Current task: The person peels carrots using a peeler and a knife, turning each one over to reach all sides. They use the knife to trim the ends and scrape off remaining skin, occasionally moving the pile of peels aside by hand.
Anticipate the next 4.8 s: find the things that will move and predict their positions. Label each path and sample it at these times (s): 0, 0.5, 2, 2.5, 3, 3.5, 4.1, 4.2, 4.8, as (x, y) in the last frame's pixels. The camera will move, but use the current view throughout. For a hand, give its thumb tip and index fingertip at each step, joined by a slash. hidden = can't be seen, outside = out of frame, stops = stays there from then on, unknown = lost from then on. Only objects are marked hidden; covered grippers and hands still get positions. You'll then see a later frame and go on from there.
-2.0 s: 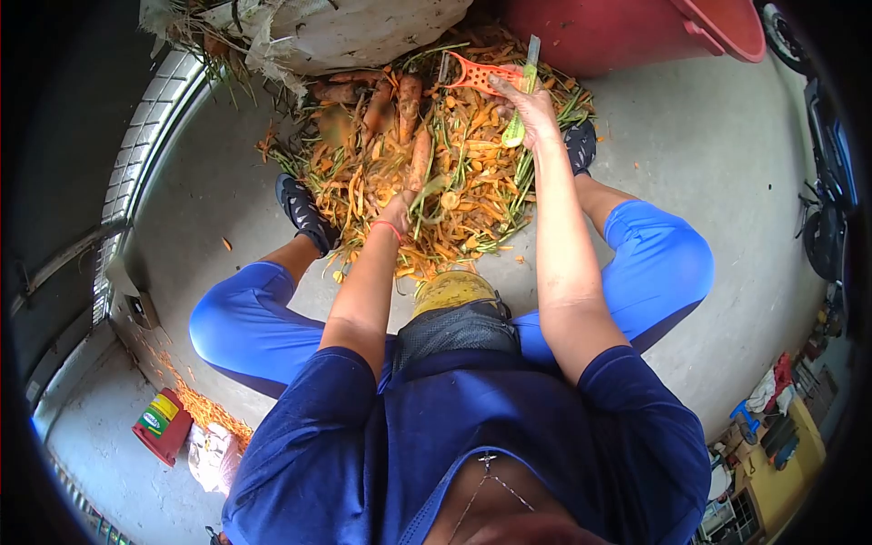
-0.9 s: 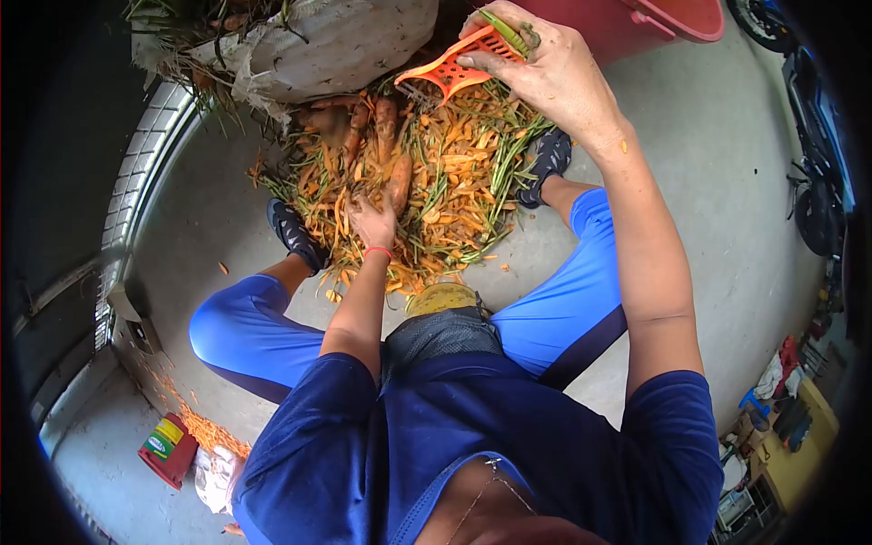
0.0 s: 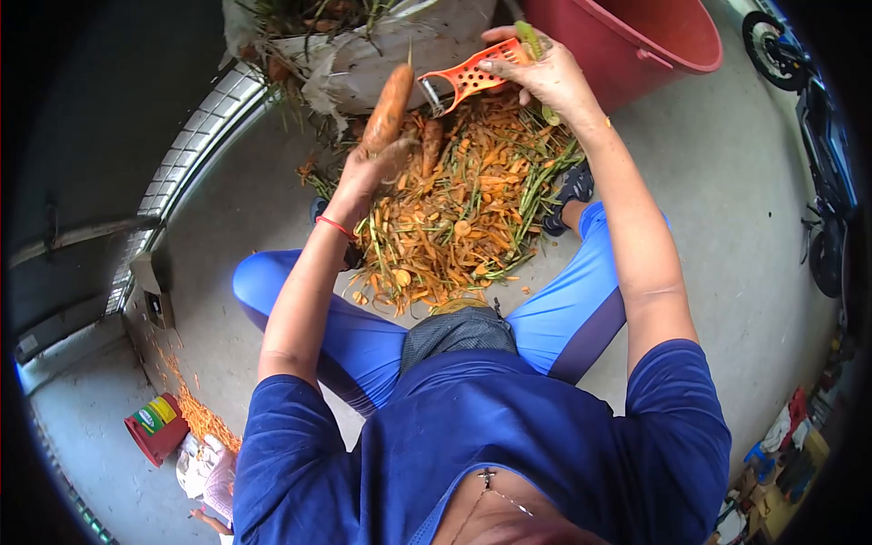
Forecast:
orange plastic peeler: (474, 75) (417, 66) (539, 35) (423, 40) (395, 126) (386, 151) (394, 154) (393, 140) (394, 109)
green-handled knife: (530, 41) (478, 37) (595, 34) (492, 38) (435, 68) (423, 105) (430, 108) (438, 92) (445, 59)
large carrot with thin root tip: (388, 109) (379, 87) (350, 76) (407, 96) (372, 87) (387, 81) (370, 78) (362, 77) (379, 84)
left hand: (406, 143)/(403, 141) (379, 120)/(369, 96) (331, 136)/(335, 103) (383, 130)/(399, 95) (339, 98)/(376, 95) (354, 97)/(391, 95) (343, 87)/(382, 91) (333, 85)/(368, 85) (343, 95)/(379, 93)
right hand: (483, 65)/(487, 45) (433, 52)/(438, 42) (561, 33)/(567, 46) (455, 31)/(451, 34) (406, 103)/(386, 83) (400, 136)/(378, 118) (406, 137)/(399, 130) (415, 124)/(410, 121) (411, 87)/(418, 87)

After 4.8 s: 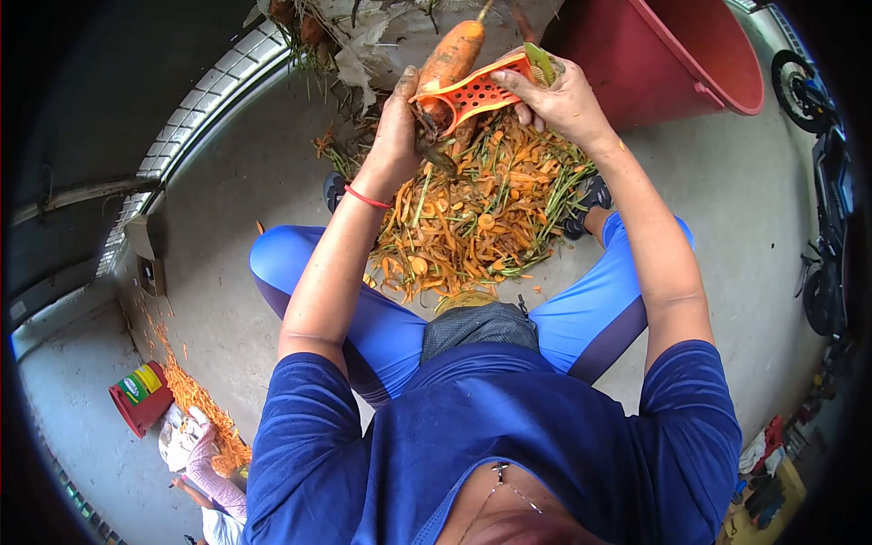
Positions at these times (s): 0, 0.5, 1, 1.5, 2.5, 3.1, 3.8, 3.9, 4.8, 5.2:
orange plastic peeler: (470, 95) (593, 39) (457, 95) (593, 32) (597, 33) (503, 58) (602, 34) (582, 21) (483, 86) (580, 31)
green-handled knife: (537, 56) (644, 39) (512, 54) (649, 35) (651, 36) (571, 36) (655, 40) (647, 34) (541, 52) (639, 31)
large carrot with thin root tip: (448, 64) (448, 97) (445, 74) (452, 94) (446, 80) (448, 84) (457, 86) (453, 76) (465, 72) (469, 103)
left hand: (408, 69)/(444, 73) (403, 87)/(432, 97) (403, 78)/(444, 87) (407, 88)/(440, 99) (405, 74)/(445, 102) (409, 81)/(451, 99) (414, 81)/(451, 115) (419, 78)/(452, 105) (411, 83)/(446, 104) (420, 94)/(450, 125)
right hand: (497, 77)/(498, 77) (609, 32)/(619, 53) (471, 77)/(475, 75) (613, 30)/(623, 47) (616, 31)/(622, 47) (525, 44)/(530, 54) (622, 32)/(629, 49) (611, 16)/(616, 32) (501, 71)/(505, 72) (600, 26)/(607, 39)

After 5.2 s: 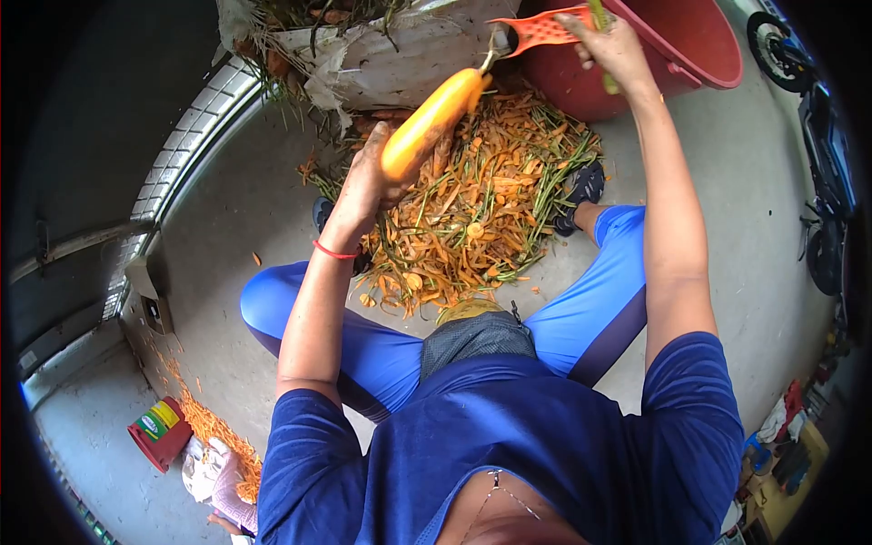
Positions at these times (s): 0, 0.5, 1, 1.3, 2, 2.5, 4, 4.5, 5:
orange plastic peeler: (538, 29) (436, 120) (544, 9) (434, 111) (470, 59) (536, 28) (602, 62) (640, 78) (573, 38)
green-handled knife: (599, 19) (486, 74) (610, 14) (486, 64) (542, 29) (590, 15) (669, 66) (697, 94) (642, 36)
large carrot with thin root tip: (431, 124) (422, 96) (409, 95) (422, 91) (403, 106) (422, 115) (520, 120) (492, 128) (440, 90)
left hand: (380, 124)/(415, 148) (373, 117)/(407, 153) (366, 110)/(413, 132) (372, 117)/(409, 132) (360, 113)/(404, 141) (368, 121)/(401, 164) (511, 140)/(509, 120) (525, 138)/(525, 120) (429, 111)/(437, 96)
right hand: (557, 21)/(568, 33) (444, 100)/(450, 89) (567, 7)/(573, 23) (445, 89)/(449, 76) (491, 43)/(504, 53) (559, 13)/(567, 10) (634, 59)/(632, 62) (666, 82)/(671, 83) (605, 35)/(602, 47)

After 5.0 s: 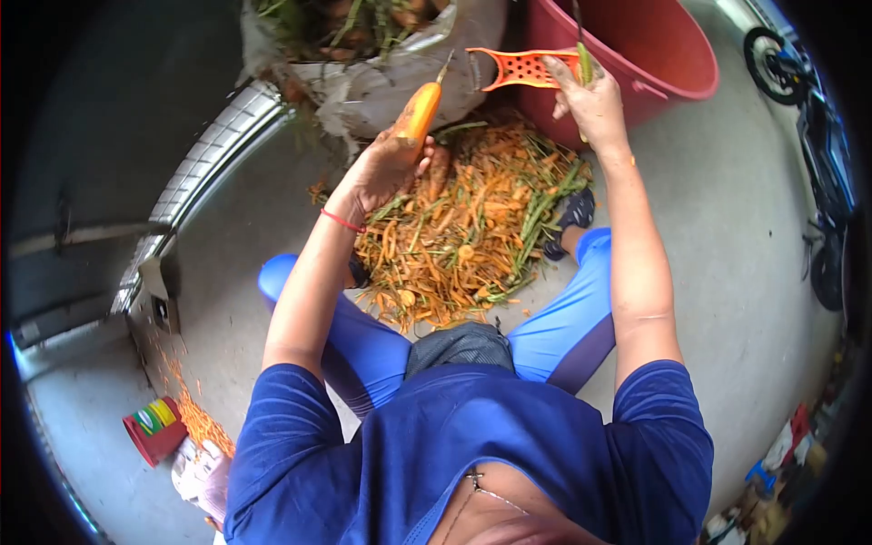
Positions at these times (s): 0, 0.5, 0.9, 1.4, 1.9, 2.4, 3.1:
orange plastic peeler: (522, 68) (428, 98) (394, 147) (497, 52) (425, 115) (430, 88) (445, 100)
green-handled knife: (583, 57) (485, 69) (435, 107) (557, 42) (469, 78) (484, 62) (488, 64)
large carrot with thin root tip: (417, 120) (361, 120) (380, 128) (384, 141) (389, 159) (377, 145) (395, 163)
left hand: (407, 137)/(418, 125) (351, 131)/(364, 118) (355, 134)/(379, 125) (359, 147)/(390, 139) (369, 152)/(399, 148) (365, 140)/(382, 131) (374, 150)/(401, 150)
right hand: (547, 61)/(551, 72) (447, 80)/(452, 84) (401, 128)/(411, 118) (520, 46)/(532, 57) (434, 96)/(445, 81) (444, 73)/(455, 78) (453, 82)/(469, 83)

